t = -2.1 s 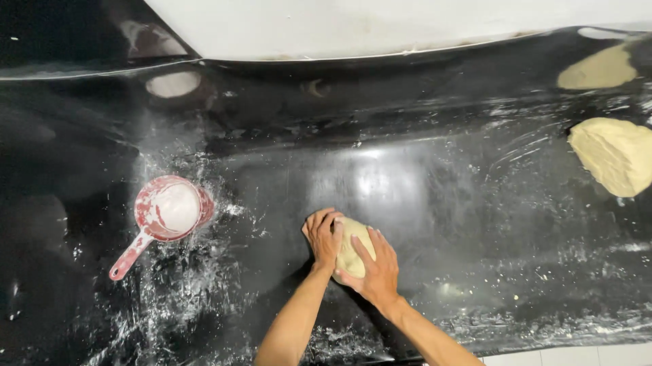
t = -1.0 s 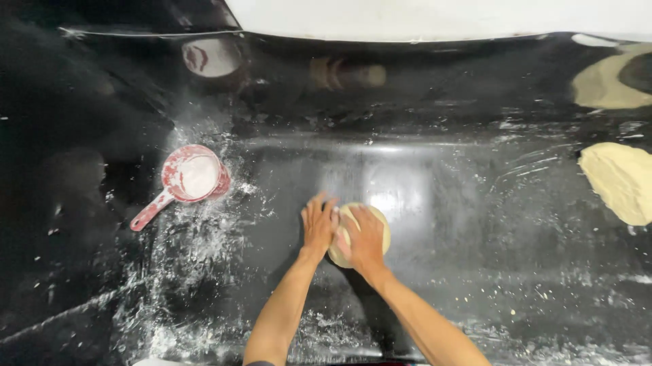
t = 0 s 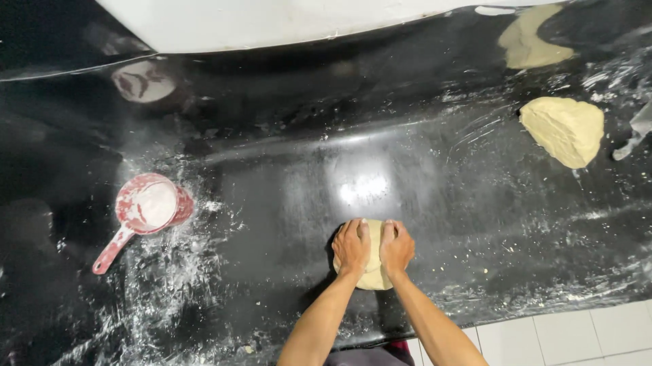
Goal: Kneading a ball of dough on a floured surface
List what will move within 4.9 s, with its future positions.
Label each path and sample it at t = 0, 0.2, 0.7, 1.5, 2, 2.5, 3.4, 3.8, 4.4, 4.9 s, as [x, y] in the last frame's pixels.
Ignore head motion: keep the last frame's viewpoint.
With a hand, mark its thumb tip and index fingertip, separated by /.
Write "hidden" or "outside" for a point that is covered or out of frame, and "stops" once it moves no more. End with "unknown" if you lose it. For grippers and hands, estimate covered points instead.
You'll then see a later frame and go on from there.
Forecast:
rounded ball of pale yellow dough: [371, 254] [370, 247] [368, 233] [369, 280] [365, 262] [364, 239] [362, 280] [364, 280] [346, 247] [346, 231]
left hand: [365, 223]/[364, 225] [362, 209]/[361, 219] [360, 184]/[356, 194] [355, 305]/[363, 248] [357, 267]/[356, 230] [361, 229]/[351, 212] [349, 252]/[345, 246] [341, 259]/[337, 243] [334, 212]/[341, 205] [326, 192]/[330, 189]
right hand: [387, 222]/[386, 222] [389, 210]/[384, 212] [387, 190]/[384, 194] [375, 296]/[376, 252] [368, 263]/[373, 229] [373, 223]/[372, 206] [351, 308]/[367, 276] [391, 304]/[393, 284] [357, 248]/[358, 232] [342, 205]/[344, 202]

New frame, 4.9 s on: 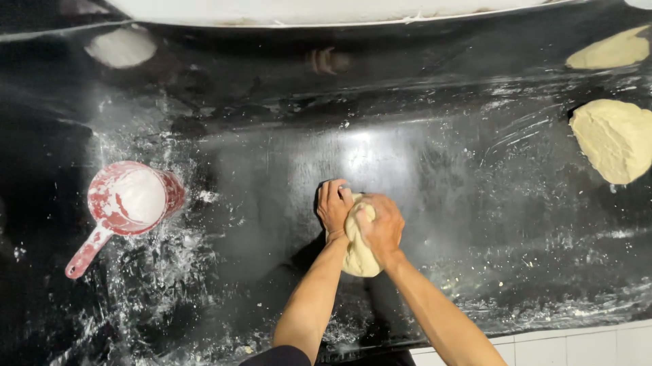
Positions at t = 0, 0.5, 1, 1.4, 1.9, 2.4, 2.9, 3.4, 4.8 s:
rounded ball of pale yellow dough: [360, 236] [367, 221] [360, 262] [371, 283] [367, 257] [370, 240] [369, 229] [379, 214] [375, 254]
left hand: [340, 188]/[344, 185] [346, 181]/[345, 177] [347, 225]/[351, 213] [359, 277]/[345, 256] [347, 232]/[339, 218] [349, 197]/[349, 190] [350, 193]/[351, 185] [406, 234]/[384, 212] [365, 243]/[355, 243]
right hand: [359, 207]/[361, 203] [373, 176]/[376, 184] [365, 259]/[372, 254] [383, 328]/[386, 303] [352, 256]/[374, 232] [363, 206]/[377, 200] [369, 183]/[377, 186] [382, 168]/[385, 173] [371, 276]/[384, 228]

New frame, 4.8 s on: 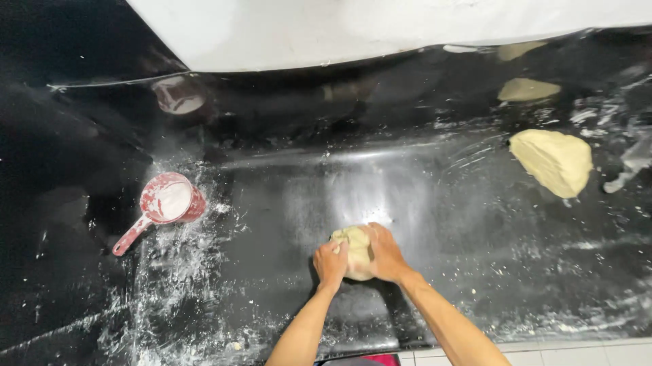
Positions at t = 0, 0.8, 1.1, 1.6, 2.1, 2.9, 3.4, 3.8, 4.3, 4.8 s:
rounded ball of pale yellow dough: [354, 252] [363, 244] [365, 239] [361, 240] [329, 254] [341, 249] [343, 239] [340, 242] [337, 266] [335, 254]
left hand: [346, 243]/[341, 248] [350, 272]/[358, 220] [360, 254]/[362, 211] [357, 247]/[353, 221] [325, 279]/[329, 237] [306, 270]/[352, 242] [325, 259]/[344, 221] [328, 256]/[339, 221] [327, 305]/[325, 248] [339, 268]/[327, 225]
right hand: [349, 267]/[360, 229] [362, 269]/[381, 225] [370, 253]/[383, 215] [368, 252]/[376, 222] [332, 286]/[359, 234] [347, 269]/[353, 221] [349, 245]/[348, 216] [348, 250]/[356, 210] [337, 307]/[367, 261] [324, 274]/[351, 229]

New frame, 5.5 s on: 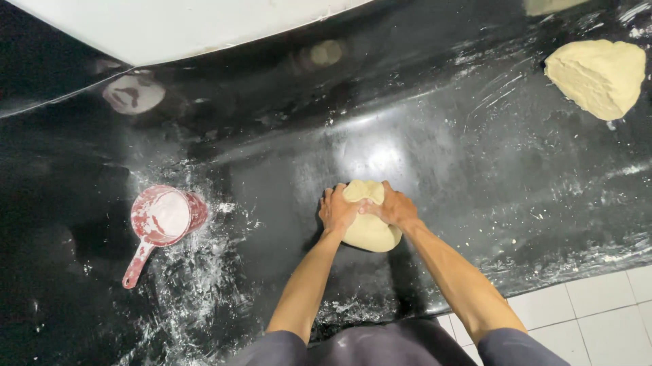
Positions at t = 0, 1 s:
rounded ball of pale yellow dough: [368, 217] [364, 241]
left hand: [366, 201]/[350, 189] [362, 285]/[356, 235]
right hand: [362, 202]/[378, 194] [364, 291]/[378, 241]

